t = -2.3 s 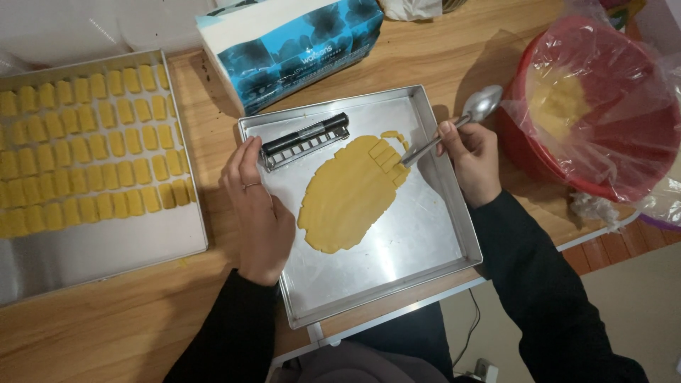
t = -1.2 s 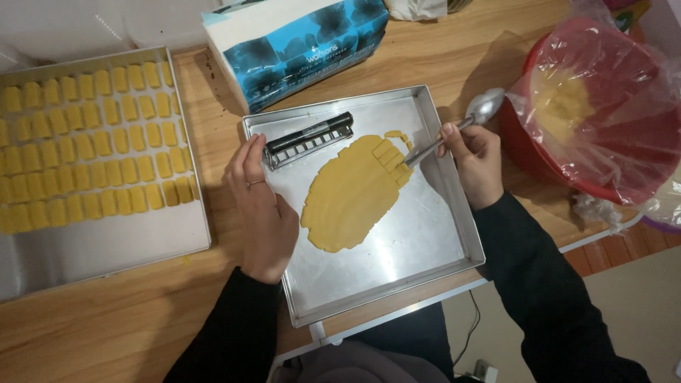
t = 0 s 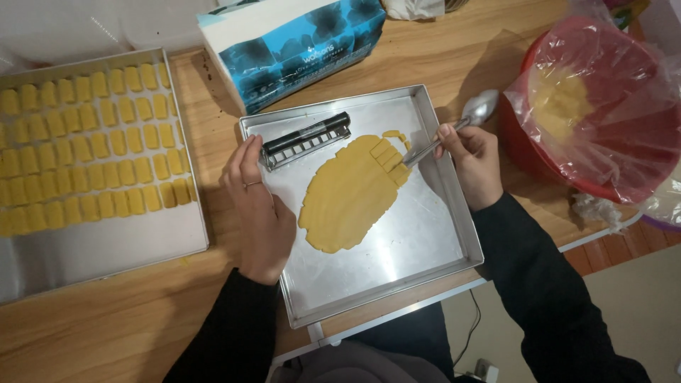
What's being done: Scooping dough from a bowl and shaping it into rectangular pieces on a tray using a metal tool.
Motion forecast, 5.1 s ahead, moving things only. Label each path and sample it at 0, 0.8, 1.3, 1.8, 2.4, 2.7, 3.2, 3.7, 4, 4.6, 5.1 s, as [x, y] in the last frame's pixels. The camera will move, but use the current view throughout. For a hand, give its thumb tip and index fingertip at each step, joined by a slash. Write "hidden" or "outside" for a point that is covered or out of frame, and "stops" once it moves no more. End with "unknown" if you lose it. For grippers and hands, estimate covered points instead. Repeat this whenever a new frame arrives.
metal spoon: [452, 129] [452, 130] [452, 130] [459, 125] [452, 119] [423, 140] [413, 148] [413, 147] [419, 141] [408, 150] [418, 139]
rectangular yellow dough piece: [397, 172] [397, 172] [398, 171] [402, 164] [388, 174] [358, 183] [350, 184] [372, 195] [385, 202] [383, 222] [361, 180]
left hand: [266, 204]/[259, 138] [265, 203]/[259, 137] [266, 204]/[259, 139] [273, 198]/[257, 139] [373, 202]/[343, 151] [372, 195]/[355, 163] [362, 192]/[349, 171] [368, 195]/[353, 160] [389, 236]/[384, 171] [391, 240]/[397, 206] [364, 195]/[354, 166]
right hand: [439, 121]/[436, 147] [434, 123]/[432, 148] [434, 122]/[432, 150] [450, 116]/[443, 139] [454, 108]/[431, 125] [416, 135]/[399, 141] [413, 140]/[389, 150] [412, 141]/[388, 150] [424, 124]/[402, 149] [410, 136]/[394, 167] [420, 129]/[397, 138]

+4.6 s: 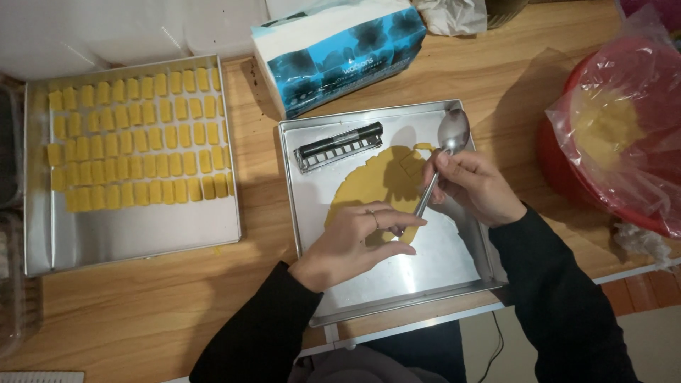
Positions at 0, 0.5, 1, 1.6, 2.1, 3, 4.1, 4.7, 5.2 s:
metal spoon: [438, 165] [450, 155] [450, 154] [446, 159] [444, 158] [439, 161] [448, 156] stops
rectangular yellow dough piece: [408, 234] [390, 191] [385, 187] [386, 193] [380, 194] [368, 192] [378, 184] [377, 177] [378, 178]
left hand: [414, 252]/[423, 220] [391, 206]/[384, 177] [385, 202]/[381, 174] [380, 196]/[385, 179] [386, 209]/[387, 177] [381, 201]/[382, 176] [379, 199]/[367, 167] [368, 190]/[365, 163] [371, 193]/[365, 160]
right hand: [442, 152]/[424, 181] [453, 146]/[429, 153] [452, 150]/[428, 152] [449, 154]/[421, 159] [446, 154]/[417, 154] [463, 148]/[426, 152] [479, 140]/[440, 150] [479, 142]/[439, 146] [480, 139]/[437, 144]

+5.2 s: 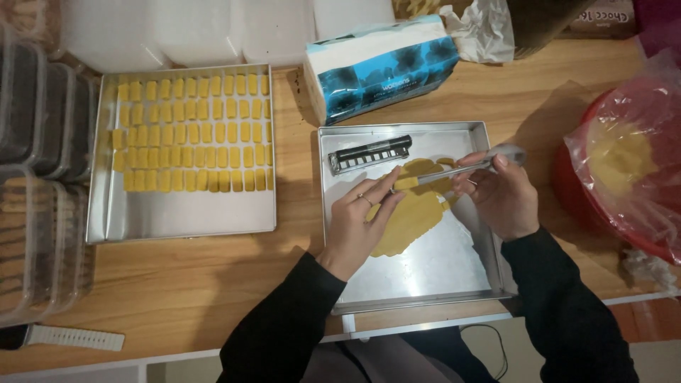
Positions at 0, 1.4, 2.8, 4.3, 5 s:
metal spoon: [472, 166] [470, 169] [463, 176] [467, 181] [472, 169]
rectangular yellow dough piece: [406, 184] [404, 185] [397, 199] [426, 231] [380, 184]
left hand: [401, 196]/[399, 166] [401, 195]/[399, 170] [411, 205]/[408, 184] [432, 257]/[436, 204] [386, 191]/[386, 172]
right hand: [503, 157]/[462, 159] [498, 161]/[458, 163] [491, 163]/[452, 174] [487, 153]/[466, 180] [502, 145]/[485, 162]

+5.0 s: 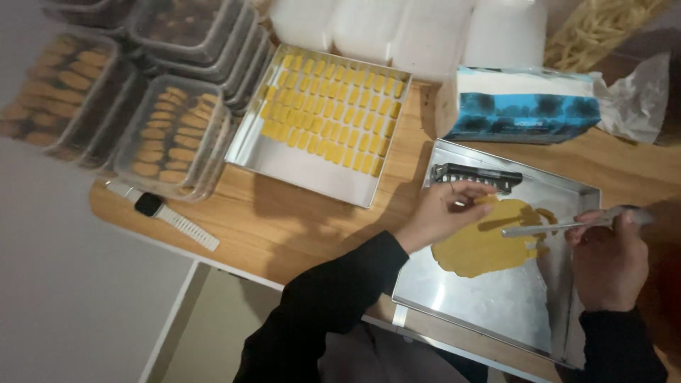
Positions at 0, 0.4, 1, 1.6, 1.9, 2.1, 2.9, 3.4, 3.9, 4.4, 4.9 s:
metal spoon: [577, 224] [580, 226] [573, 230] [573, 233] [573, 234] [573, 234] [573, 234] [575, 234] [575, 233] [641, 213] [648, 211]
rectangular yellow dough piece: [486, 200] hidden hidden hidden hidden hidden hidden hidden hidden hidden [279, 122]
left hand: [490, 208]/[495, 192] [341, 122]/[343, 112] [256, 106]/[257, 109] [258, 108]/[259, 106] [257, 107]/[256, 104] [255, 107]/[255, 104] [253, 108]/[255, 112] [255, 120]/[257, 114] [256, 124]/[257, 117] [323, 116]/[317, 100] [513, 231]/[523, 219]
right hand: [621, 212]/[594, 222] [623, 211]/[588, 222] [618, 217]/[577, 225] [618, 218]/[574, 227] [616, 220]/[574, 227] [616, 222]/[572, 228] [616, 220]/[575, 230] [618, 220]/[574, 228] [619, 219]/[579, 229] [645, 216]/[628, 207] [629, 205]/[665, 190]

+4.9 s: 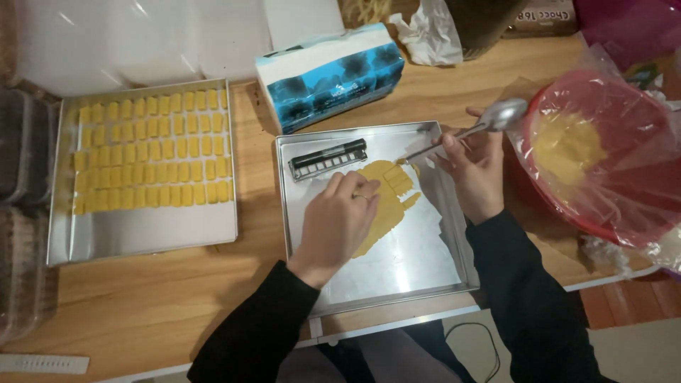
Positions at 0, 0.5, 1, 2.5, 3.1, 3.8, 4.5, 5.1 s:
metal spoon: [464, 133] [462, 134] [457, 145] [435, 181] [437, 180] [434, 184] [435, 183] [438, 170]
right hand: [449, 135]/[468, 109] [454, 131]/[454, 126] [437, 150]/[438, 149] [425, 174]/[415, 187] [426, 176]/[416, 187] [424, 179]/[411, 190] [420, 179]/[409, 192] [419, 179]/[413, 176]

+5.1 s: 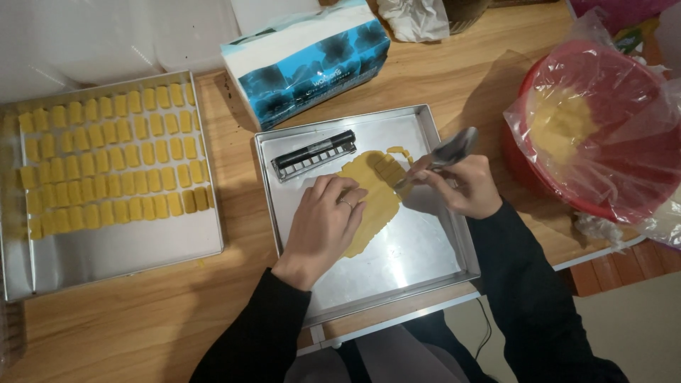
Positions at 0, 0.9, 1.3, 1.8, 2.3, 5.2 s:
metal spoon: [436, 161] [444, 152] [451, 147] [454, 140] [472, 122] [472, 122]
right hand: [417, 171]/[410, 168] [423, 158]/[420, 154] [429, 157]/[425, 154] [432, 147]/[431, 145] [452, 126]/[450, 125] [457, 125]/[456, 121]

